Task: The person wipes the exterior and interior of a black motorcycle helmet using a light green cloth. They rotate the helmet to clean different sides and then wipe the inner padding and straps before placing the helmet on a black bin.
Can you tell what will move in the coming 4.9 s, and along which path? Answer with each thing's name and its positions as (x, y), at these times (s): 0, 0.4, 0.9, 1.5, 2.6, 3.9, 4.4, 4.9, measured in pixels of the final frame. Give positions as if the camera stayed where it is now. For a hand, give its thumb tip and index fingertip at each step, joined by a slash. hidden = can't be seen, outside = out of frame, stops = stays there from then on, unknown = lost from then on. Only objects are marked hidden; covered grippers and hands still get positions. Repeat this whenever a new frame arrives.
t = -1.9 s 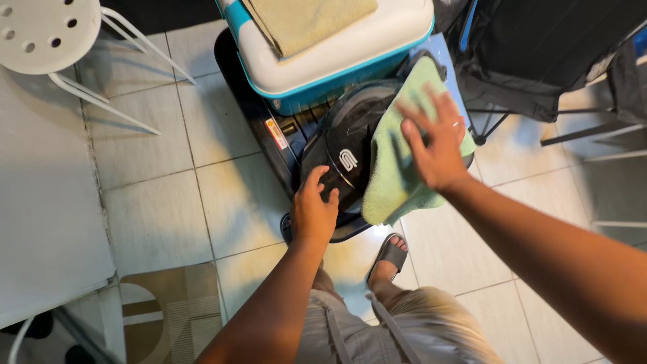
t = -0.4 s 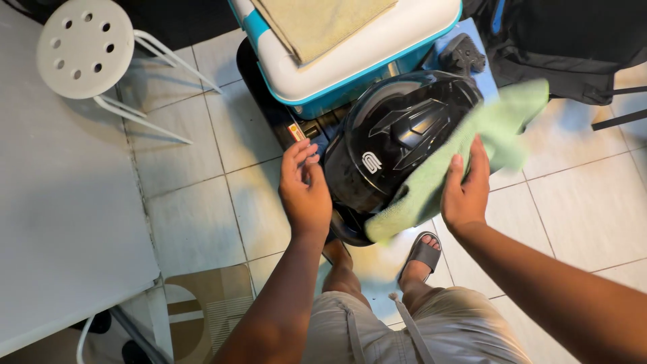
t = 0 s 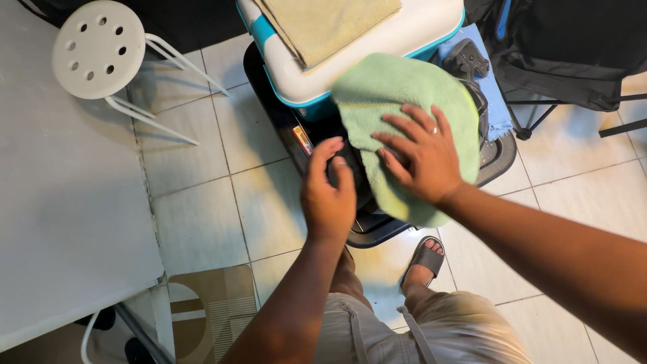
black motorcycle helmet: (389, 152) (398, 148) (408, 138) (417, 122) outside outside outside outside
light green cloth: (406, 136) (389, 137) (374, 177) (373, 182) outside outside outside outside
left hand: (339, 159)/(338, 141) (426, 119)/(402, 82) (371, 162)/(342, 138) (347, 105)/(361, 118) outside outside outside outside
right hand: (382, 158)/(374, 141) (426, 120)/(426, 93) (444, 131)/(464, 118) (476, 116)/(459, 126) outside outside outside outside

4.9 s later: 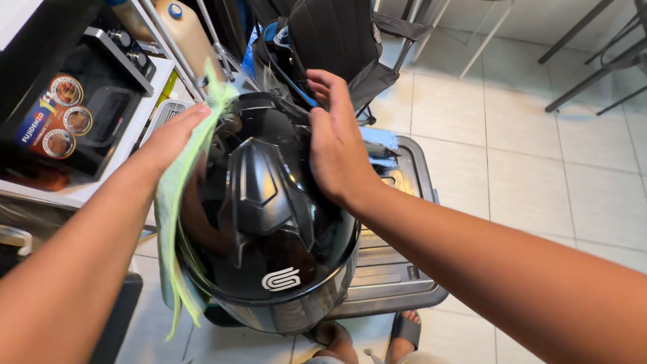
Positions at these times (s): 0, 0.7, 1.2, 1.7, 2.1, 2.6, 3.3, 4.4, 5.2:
black motorcycle helmet: (268, 210) (268, 198) (314, 227) (325, 239) (322, 227) (328, 194) (326, 217) outside outside
light green cloth: (184, 197) (335, 324) (376, 345) (400, 241) (384, 232) (364, 224) (368, 153) (443, 138) (389, 359)
left hand: (205, 107)/(209, 125) (234, 326)/(237, 299) outside/(345, 356) (233, 240)/(221, 203) (269, 141)/(275, 119) (262, 151)/(270, 124) (262, 150)/(273, 122) (379, 165)/(334, 141) (389, 347)/(313, 309)
right hand: (322, 110)/(315, 77) (336, 78)/(322, 64) (425, 324)/(399, 349) (380, 282)/(372, 239) (362, 265)/(365, 230) (315, 312)/(310, 286) (345, 111)/(322, 98) (390, 157)/(399, 66) (353, 297)/(334, 214)

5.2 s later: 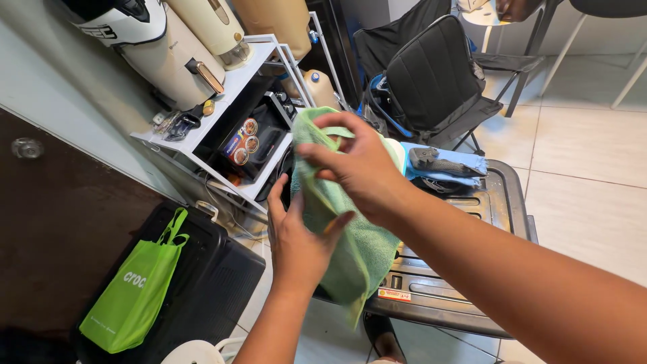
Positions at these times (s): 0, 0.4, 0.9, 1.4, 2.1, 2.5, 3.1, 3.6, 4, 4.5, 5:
black motorcycle helmet: (329, 207) (329, 207) (313, 174) (322, 173) (328, 154) (326, 192) (314, 169) (313, 167) (328, 180) (336, 182) (340, 179)
light green cloth: (344, 217) (385, 197) (400, 170) (357, 124) (380, 207) (354, 172) (355, 207) (307, 224) (300, 211) (296, 218) (282, 158)
left hand: (345, 212)/(309, 186) (379, 208)/(387, 188) (299, 120)/(295, 109) (301, 130)/(295, 129) (305, 131)/(302, 117) (304, 129)/(301, 120) (270, 216)/(275, 206) (359, 279)/(360, 275) (306, 200)/(281, 201) (297, 211)/(286, 207) (301, 149)/(290, 133)
right hand: (307, 153)/(315, 131) (344, 216)/(352, 192) (368, 148)/(372, 131) (358, 137)/(356, 119) (357, 147)/(355, 142) (329, 169)/(327, 152) (330, 217)/(330, 199) (321, 229)/(305, 216) (312, 131)/(311, 136) (306, 124)/(303, 117) (337, 106)/(342, 96)

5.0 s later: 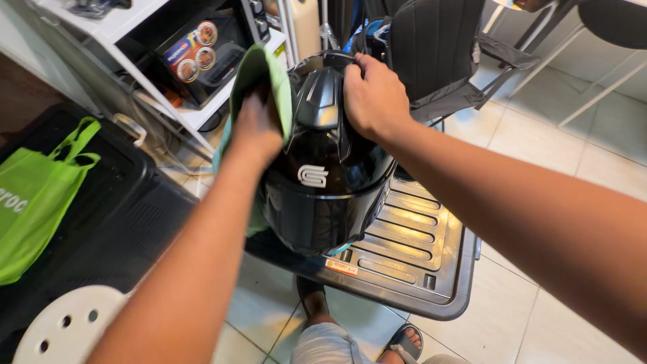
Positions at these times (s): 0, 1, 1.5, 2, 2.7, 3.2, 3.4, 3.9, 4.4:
black motorcycle helmet: (321, 157) (332, 179) (346, 157) (335, 159) (326, 157) (326, 157) (326, 157) (342, 165) (350, 169)
light green cloth: (255, 111) (293, 87) (274, 146) (249, 207) (368, 316) (424, 276) (408, 276) (376, 256) (390, 265)
left hand: (283, 106)/(273, 80) (310, 70)/(320, 81) (310, 181)/(304, 156) (287, 224)/(285, 218) (364, 316)/(349, 298) (375, 270)/(355, 239) (335, 120)/(329, 90) (407, 87)/(393, 74) (407, 89)/(394, 77)
right hand: (353, 66)/(358, 54) (369, 100)/(377, 49) (370, 98)/(365, 57) (367, 71)/(363, 52) (375, 336)/(363, 328) (405, 234)/(393, 224) (405, 264)/(381, 251) (339, 258)/(333, 243) (407, 186)/(397, 166)

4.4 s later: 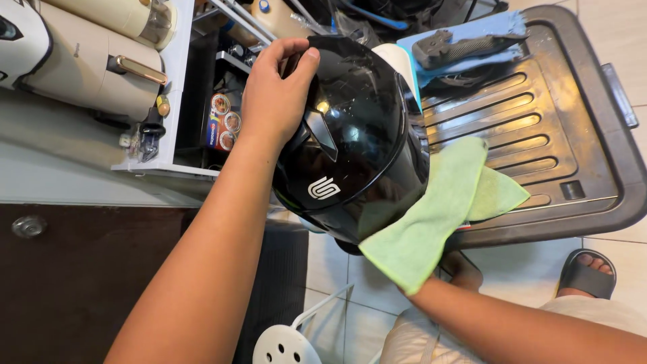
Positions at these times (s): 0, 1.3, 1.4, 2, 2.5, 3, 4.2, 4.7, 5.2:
black motorcycle helmet: (352, 142) (332, 167) (327, 181) (287, 179) (279, 147) (337, 152) (363, 171) (313, 174) (317, 183)
light green cloth: (440, 212) (356, 82) (322, 111) (344, 126) (360, 157) (422, 75) (440, 101) (393, 243) (405, 153)
left hand: (315, 51)/(305, 44) (286, 117)/(261, 91) (265, 115)/(254, 87) (187, 151)/(220, 152) (174, 159)/(172, 106) (287, 107)/(287, 72) (253, 224)/(289, 213) (209, 128)/(239, 134) (230, 133)/(225, 124)
right hand: (407, 125)/(389, 110) (317, 79)/(294, 61) (315, 127)/(289, 103) (332, 117)/(338, 101) (371, 144)/(365, 120) (410, 17)/(378, 36) (386, 107)/(382, 88) (344, 226)/(329, 175) (356, 143)/(356, 121)

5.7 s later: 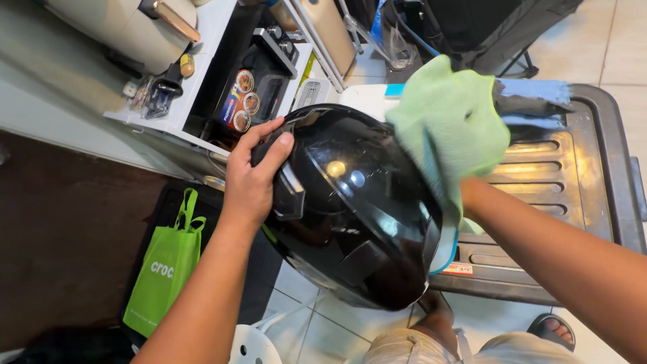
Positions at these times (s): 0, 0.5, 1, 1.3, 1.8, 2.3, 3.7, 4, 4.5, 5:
black motorcycle helmet: (349, 205) (355, 213) (336, 214) (340, 212) (341, 217) (333, 216) (360, 160) (353, 163) (367, 181) (354, 183)
light green cloth: (450, 131) (429, 111) (462, 213) (456, 190) (455, 177) (432, 137) (486, 160) (495, 144) (430, 94) (409, 99)
left hand: (288, 140)/(286, 123) (283, 151)/(284, 129) (282, 155)/(281, 132) (274, 145)/(281, 130) (271, 146)/(281, 135) (218, 184)/(214, 177) (312, 81)/(312, 76) (317, 102)/(315, 83) (331, 131)/(328, 136) (315, 125)/(309, 117)
right hand: (407, 158)/(398, 148) (361, 107)/(354, 124) (394, 175)/(385, 178) (392, 182)/(379, 187) (388, 166)/(373, 175) (367, 127)/(356, 155) (423, 146)/(423, 135) (427, 132)/(423, 114) (378, 89)/(365, 86) (375, 78)/(361, 86)

